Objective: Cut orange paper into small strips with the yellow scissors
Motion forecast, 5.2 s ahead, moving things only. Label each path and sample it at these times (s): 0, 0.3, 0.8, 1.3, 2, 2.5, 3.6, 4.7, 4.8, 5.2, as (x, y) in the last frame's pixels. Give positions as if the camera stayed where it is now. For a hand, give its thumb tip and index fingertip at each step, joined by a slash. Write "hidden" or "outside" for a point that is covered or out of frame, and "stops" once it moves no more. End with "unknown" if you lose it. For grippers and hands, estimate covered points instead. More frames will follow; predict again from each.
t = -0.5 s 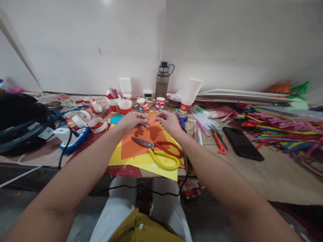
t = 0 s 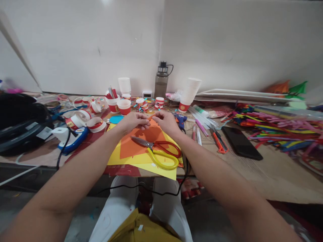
scissors with yellow and red handles: (156, 149) (156, 149) (156, 149) (156, 149) (154, 147) (164, 119) (162, 131) (167, 117) (166, 111) (153, 103)
small orange paper strip: (151, 117) (151, 118) (151, 115) (151, 116) (141, 111) (136, 112) (139, 117) (142, 118) (144, 119) (145, 116)
left hand: (151, 121)/(149, 122) (149, 113)/(148, 120) (150, 114)/(148, 115) (151, 112)/(148, 113) (140, 107)/(139, 109) (138, 108)/(136, 110) (140, 120)/(137, 121) (142, 118)/(139, 121) (144, 117)/(142, 120) (145, 116)/(143, 120)
right hand: (153, 117)/(153, 119) (155, 117)/(156, 118) (151, 119)/(152, 121) (151, 117)/(152, 120) (161, 153)/(157, 147) (165, 134)/(159, 117) (158, 134)/(161, 139) (160, 123)/(160, 121) (158, 118)/(159, 110) (145, 110)/(150, 99)

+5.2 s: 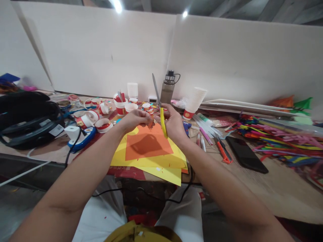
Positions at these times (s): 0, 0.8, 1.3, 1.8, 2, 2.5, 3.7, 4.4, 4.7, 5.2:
scissors with yellow and red handles: (161, 109) (166, 112) (171, 110) (160, 117) (157, 119) (157, 122) (170, 116) (172, 113) (171, 113) (160, 120)
small orange paper strip: (153, 121) (157, 122) (160, 120) (149, 112) (147, 110) (146, 111) (161, 121) (161, 118) (159, 118) (148, 108)
left hand: (152, 121)/(150, 124) (158, 124)/(156, 126) (160, 122)/(158, 124) (149, 109)/(149, 109) (146, 107)/(145, 107) (147, 106)/(145, 108) (161, 121)/(161, 119) (161, 119)/(160, 120) (160, 117)/(158, 120) (147, 106)/(146, 107)
right hand: (154, 115)/(158, 105) (156, 117)/(162, 109) (159, 115)/(165, 109) (155, 121)/(156, 118) (152, 124)/(154, 124) (151, 125)/(155, 127) (161, 116)/(162, 113) (160, 118)/(166, 110) (160, 117)/(165, 109) (153, 123)/(153, 122)

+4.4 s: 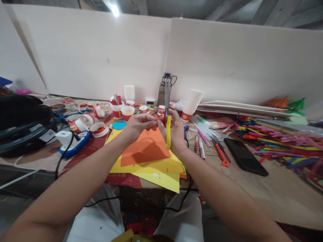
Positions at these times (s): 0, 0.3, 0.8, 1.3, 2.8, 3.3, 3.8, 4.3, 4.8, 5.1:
scissors with yellow and red handles: (168, 116) (167, 116) (156, 123) (154, 124) (154, 125) (169, 113) (166, 114) (172, 113) (163, 116) (157, 122)
small orange paper strip: (157, 122) (155, 121) (144, 111) (143, 112) (144, 112) (152, 121) (154, 128) (159, 122) (149, 118) (147, 115)
left hand: (157, 122)/(157, 123) (156, 120)/(155, 123) (143, 109)/(141, 110) (144, 110)/(142, 110) (144, 110)/(142, 110) (152, 118)/(151, 120) (154, 128)/(154, 128) (160, 125)/(159, 125) (151, 115)/(149, 118) (147, 111)/(146, 113)
right hand: (156, 122)/(162, 113) (156, 120)/(161, 112) (149, 127)/(150, 126) (147, 128)/(150, 129) (147, 129)/(151, 131) (159, 117)/(162, 111) (156, 125)/(157, 113) (160, 117)/(166, 112) (154, 122)/(157, 116) (150, 124)/(154, 128)

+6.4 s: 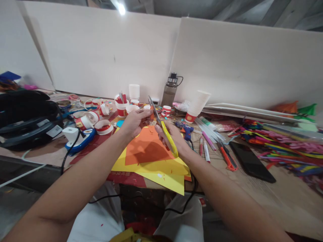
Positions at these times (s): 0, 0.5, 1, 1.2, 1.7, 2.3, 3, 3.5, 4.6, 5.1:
scissors with yellow and red handles: (161, 124) (161, 124) (165, 124) (160, 132) (161, 147) (163, 150) stops
small orange paper strip: (152, 115) (152, 114) (149, 112) (143, 109) (145, 112) (160, 125) (134, 102) hidden (156, 130) (156, 129)
left hand: (152, 110)/(152, 111) (153, 111)/(152, 112) (151, 110)/(148, 112) (146, 109)/(142, 111) (148, 110)/(144, 113) (161, 127)/(160, 129) (128, 97)/(127, 101) (135, 100)/(131, 106) (155, 133)/(154, 134) (154, 133)/(154, 136)
right hand: (155, 126)/(158, 129) (154, 128)/(158, 130) (158, 126)/(160, 129) (156, 136)/(159, 135) (168, 152)/(161, 148) (161, 124)/(161, 127) (140, 99)/(138, 101) (155, 117)/(155, 118) (161, 132)/(160, 132) (162, 133)/(161, 133)

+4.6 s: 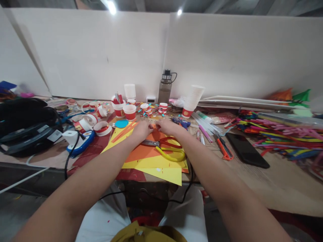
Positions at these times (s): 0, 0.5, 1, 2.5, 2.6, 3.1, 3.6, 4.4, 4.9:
small orange paper strip: (154, 127) (154, 126) (156, 126) (151, 125) (151, 127) (153, 120) (154, 119) (155, 117) (153, 115)
left hand: (153, 130)/(152, 131) (152, 131)/(152, 133) (152, 131)/(153, 129) (149, 133)/(151, 130) (150, 133)/(151, 130) (152, 122)/(150, 120) (155, 121)/(153, 122) (155, 120)/(154, 119) (153, 117)/(153, 117)
right hand: (159, 128)/(158, 129) (160, 129)/(159, 130) (161, 128)/(159, 128) (156, 132)/(153, 131) (155, 132)/(153, 130) (155, 120)/(155, 120) (154, 118)/(157, 120) (155, 114)/(158, 117) (154, 115)/(151, 113)

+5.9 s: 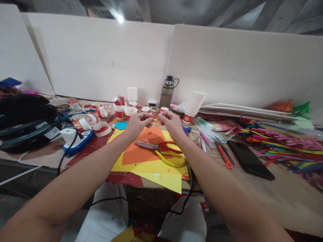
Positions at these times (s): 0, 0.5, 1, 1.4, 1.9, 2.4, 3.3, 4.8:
scissors with yellow and red handles: (160, 149) (160, 149) (160, 149) (160, 149) (160, 149) (160, 149) (160, 149) (162, 142)
small orange paper strip: (155, 118) (154, 117) (154, 118) (153, 117) (154, 117) (155, 118) (155, 115) (130, 98)
left hand: (155, 118)/(154, 117) (153, 116)/(152, 117) (154, 117)/(153, 119) (154, 117)/(153, 118) (154, 117)/(154, 118) (155, 117)/(153, 119) (153, 116)/(152, 119) (130, 100)/(130, 100)
right hand: (158, 115)/(159, 118) (156, 117)/(159, 121) (156, 118)/(157, 119) (156, 116)/(154, 116) (156, 116)/(157, 118) (157, 116)/(158, 118) (158, 115)/(157, 116) (166, 146)/(159, 138)

